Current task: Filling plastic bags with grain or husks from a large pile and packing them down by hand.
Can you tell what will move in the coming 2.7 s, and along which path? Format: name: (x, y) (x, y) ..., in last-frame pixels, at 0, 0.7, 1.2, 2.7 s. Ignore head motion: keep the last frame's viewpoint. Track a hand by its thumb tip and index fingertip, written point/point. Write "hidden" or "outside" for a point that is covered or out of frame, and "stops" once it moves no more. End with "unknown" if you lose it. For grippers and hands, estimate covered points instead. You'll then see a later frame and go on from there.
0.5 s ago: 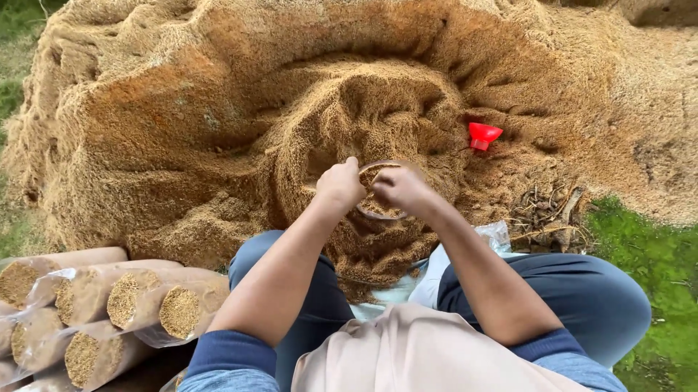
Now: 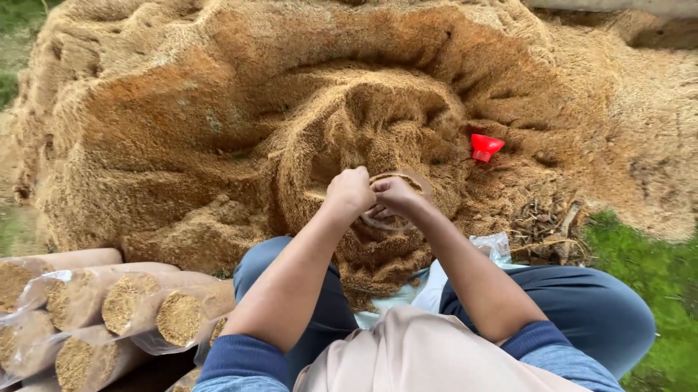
right hand: (368, 195)/(365, 195) (409, 184)/(406, 184) (360, 238)/(375, 188) (372, 232)/(389, 176)

